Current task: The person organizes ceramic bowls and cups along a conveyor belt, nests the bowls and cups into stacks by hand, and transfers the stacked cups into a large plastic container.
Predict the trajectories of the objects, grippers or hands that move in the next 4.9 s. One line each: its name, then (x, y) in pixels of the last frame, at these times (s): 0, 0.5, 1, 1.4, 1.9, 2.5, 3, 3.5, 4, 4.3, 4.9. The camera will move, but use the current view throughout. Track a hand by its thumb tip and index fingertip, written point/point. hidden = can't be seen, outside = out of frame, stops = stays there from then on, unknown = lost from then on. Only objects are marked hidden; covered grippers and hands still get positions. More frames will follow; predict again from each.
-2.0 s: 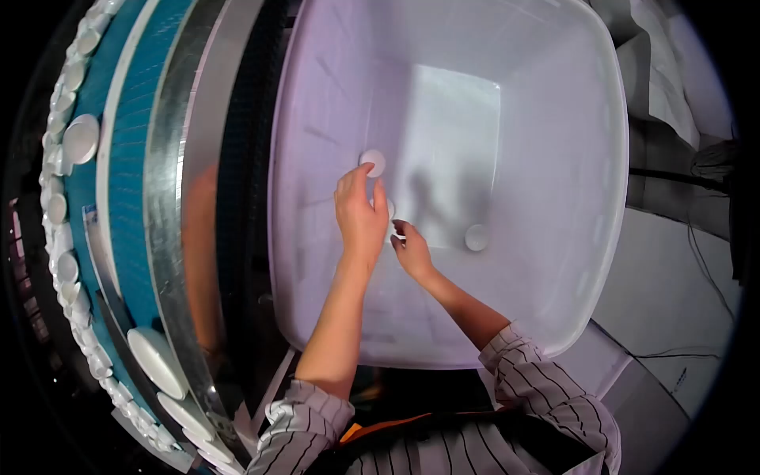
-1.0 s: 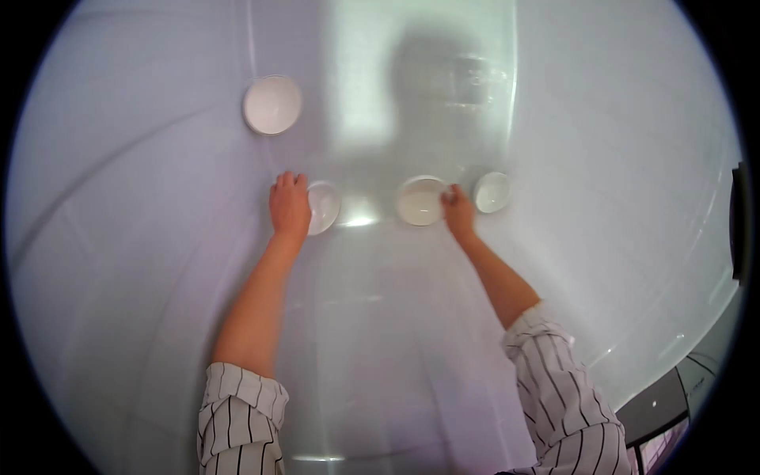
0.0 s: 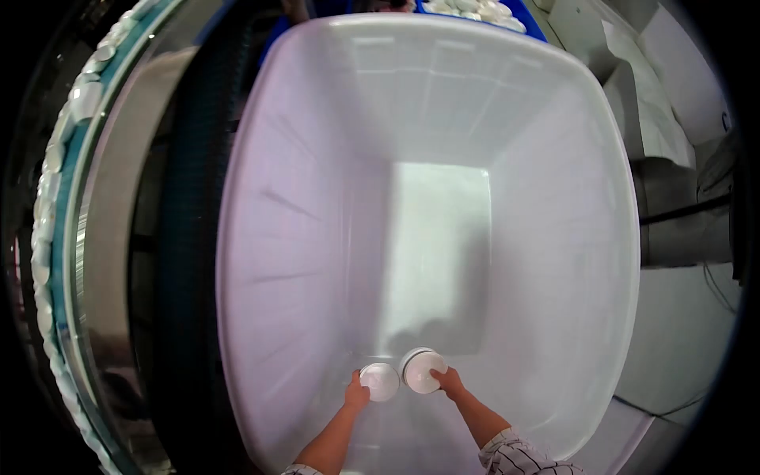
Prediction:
white ceramic bowl: (425, 372) (483, 452) hidden outside hidden hidden hidden hidden hidden hidden hidden
white ceramic bowl: (419, 367) (456, 375) (182, 452) (192, 443) (192, 443) (192, 443) (192, 443) hidden hidden hidden hidden
white ceramic bowl: (379, 381) outside hidden hidden hidden hidden hidden hidden hidden hidden hidden
white ceramic bowl: (381, 384) outside hidden hidden hidden hidden hidden hidden hidden hidden hidden
large white plastic bin: (430, 249) (430, 249) (430, 249) (430, 249) (430, 249) (430, 249) (493, 94) (588, 91) (643, 84) (626, 77) outside
right hand: (431, 370)/(433, 368) outside/(450, 442) unknown

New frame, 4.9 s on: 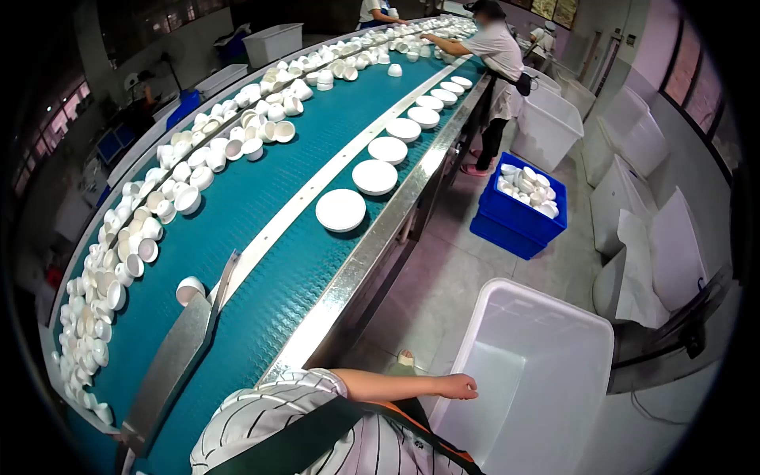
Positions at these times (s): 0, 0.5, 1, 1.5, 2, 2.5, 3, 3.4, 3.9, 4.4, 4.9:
left hand: (475, 395)/(471, 389) (370, 178)/(355, 163) (358, 161)/(346, 154) (424, 102)/(407, 95) (431, 89)/(420, 80) (443, 89)/(438, 85) (450, 82)/(445, 78) (453, 79)/(449, 77) (481, 65)/(478, 63) (485, 57)/(484, 57) (490, 52)/(489, 51)
right hand: (444, 436)/(448, 430) (479, 238)/(480, 227) (404, 139)/(400, 125) (444, 106)/(440, 95) (463, 91)/(461, 83) (468, 76)/(467, 69) (466, 79)/(460, 78) (473, 68)/(469, 69) (480, 70)/(477, 70) (482, 64)/(479, 64) (487, 54)/(484, 55)

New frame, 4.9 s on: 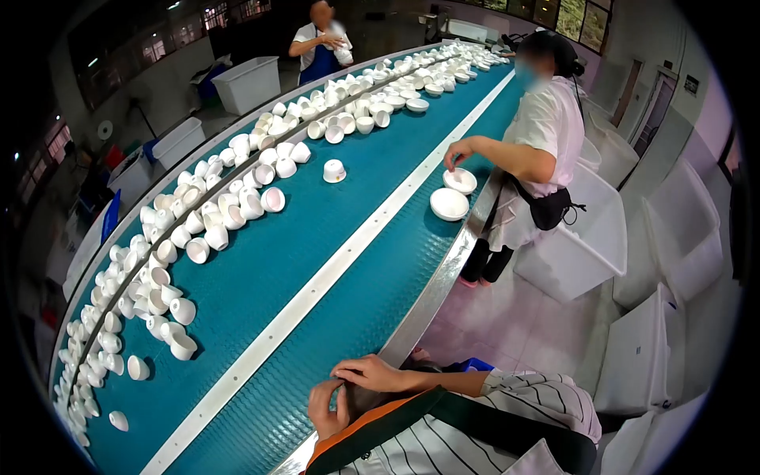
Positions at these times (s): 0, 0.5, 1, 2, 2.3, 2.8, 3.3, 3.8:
left hand: (342, 388)/(341, 383) (421, 266)/(420, 263) (437, 216)/(421, 212) (427, 189)/(418, 181) (436, 171)/(424, 161) (437, 171)/(427, 162) (449, 155)/(441, 146) (457, 142)/(449, 135)
right hand: (342, 375)/(335, 371) (447, 253)/(443, 254) (469, 177)/(467, 164) (467, 150)/(463, 142) (468, 155)/(463, 151) (475, 133)/(471, 123) (478, 131)/(477, 127) (477, 116)/(475, 109)

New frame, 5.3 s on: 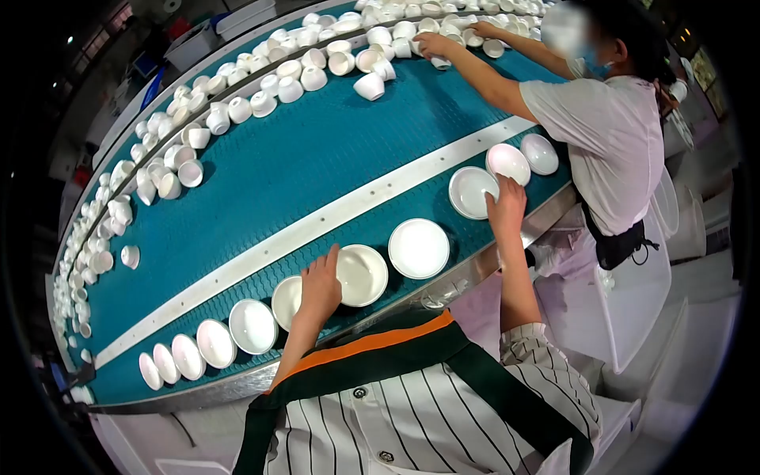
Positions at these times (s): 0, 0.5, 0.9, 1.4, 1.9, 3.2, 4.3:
left hand: (334, 277)/(333, 248) (419, 273)/(405, 253) (416, 264)/(410, 241) (481, 235)/(469, 211) (534, 194)/(520, 179) (574, 153)/(569, 138) (583, 120)/(572, 112)
right hand: (489, 195)/(499, 173) (512, 211)/(517, 193) (519, 213)/(522, 191) (540, 208)/(539, 194) (577, 162)/(576, 142) (598, 136)/(591, 130) (598, 122)/(594, 119)

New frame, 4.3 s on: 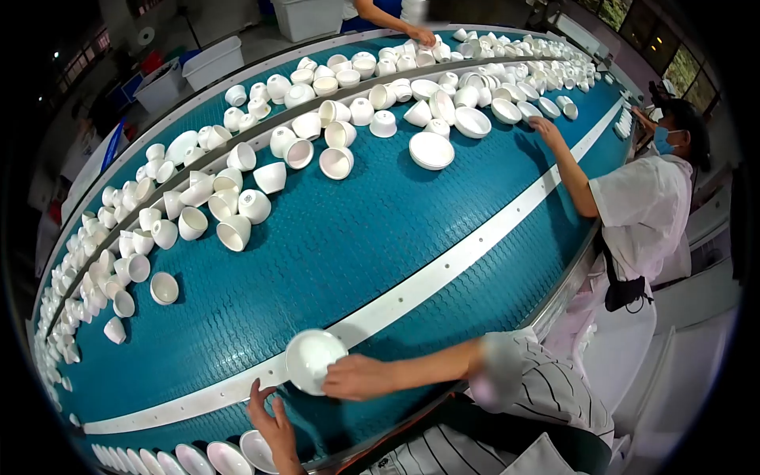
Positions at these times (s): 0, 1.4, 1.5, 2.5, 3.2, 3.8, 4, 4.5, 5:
white ceramic bowl: (316, 361) (413, 382) (413, 382) (413, 382) hidden hidden hidden hidden hidden
white ceramic bowl: (431, 150) (474, 311) (489, 353) (489, 353) (489, 353) hidden hidden hidden hidden
left hand: (281, 399)/(264, 385) (382, 372)/(370, 357) (382, 378)/(364, 364) (508, 316)/(494, 300) (529, 307)/(525, 300) (566, 255)/(562, 234) (606, 213)/(597, 196) (574, 256)/(569, 240) (575, 249)/(573, 230)
right hand: (332, 392)/(327, 384) (484, 308)/(465, 289) (483, 246)/(467, 225) (569, 310)/(554, 296) (702, 198)/(704, 193) (615, 200)/(613, 179) (612, 207)/(611, 194) (619, 207)/(617, 188) (614, 186)/(615, 182)

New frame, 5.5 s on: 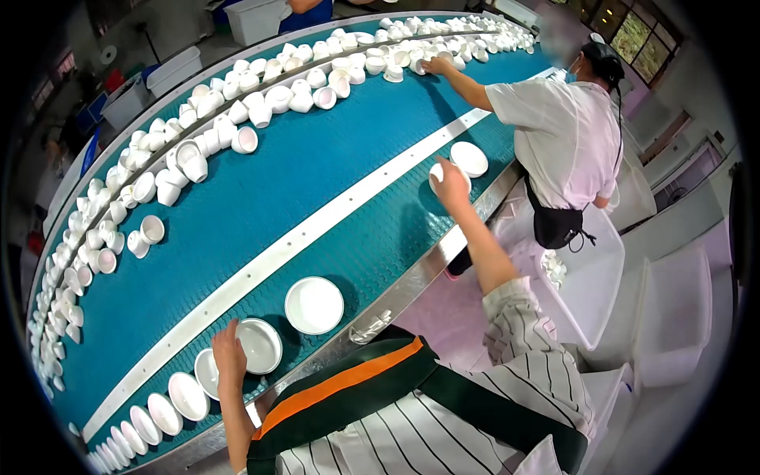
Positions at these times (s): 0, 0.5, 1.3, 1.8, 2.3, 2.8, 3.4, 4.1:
small white ceramic cup: hidden hidden (340, 81) (368, 85) (350, 71) (356, 85) (438, 107) (487, 92)
small white ceramic cup: hidden hidden hidden (358, 62) (363, 62) (361, 64) (436, 84) (493, 78)
small white ceramic cup: hidden hidden (319, 75) (314, 81) (319, 91) (347, 88) (421, 85) (477, 74)
small white ceramic cup: hidden hidden (307, 113) (307, 113) (307, 113) (307, 113) (301, 101) (373, 105)
left hand: (245, 339)/(237, 320) (284, 306)/(268, 287) (322, 123)/(312, 108) (318, 91)/(313, 85) (329, 98)/(328, 98) (353, 102)/(350, 101) (332, 69)/(316, 71) (403, 69)/(404, 66)
right hand: (429, 182)/(435, 166) (413, 218)/(421, 212) (344, 72)/(337, 69) (369, 75)/(368, 76) (359, 60)/(356, 64) (357, 77)/(353, 75) (433, 99)/(430, 96) (485, 88)/(483, 82)

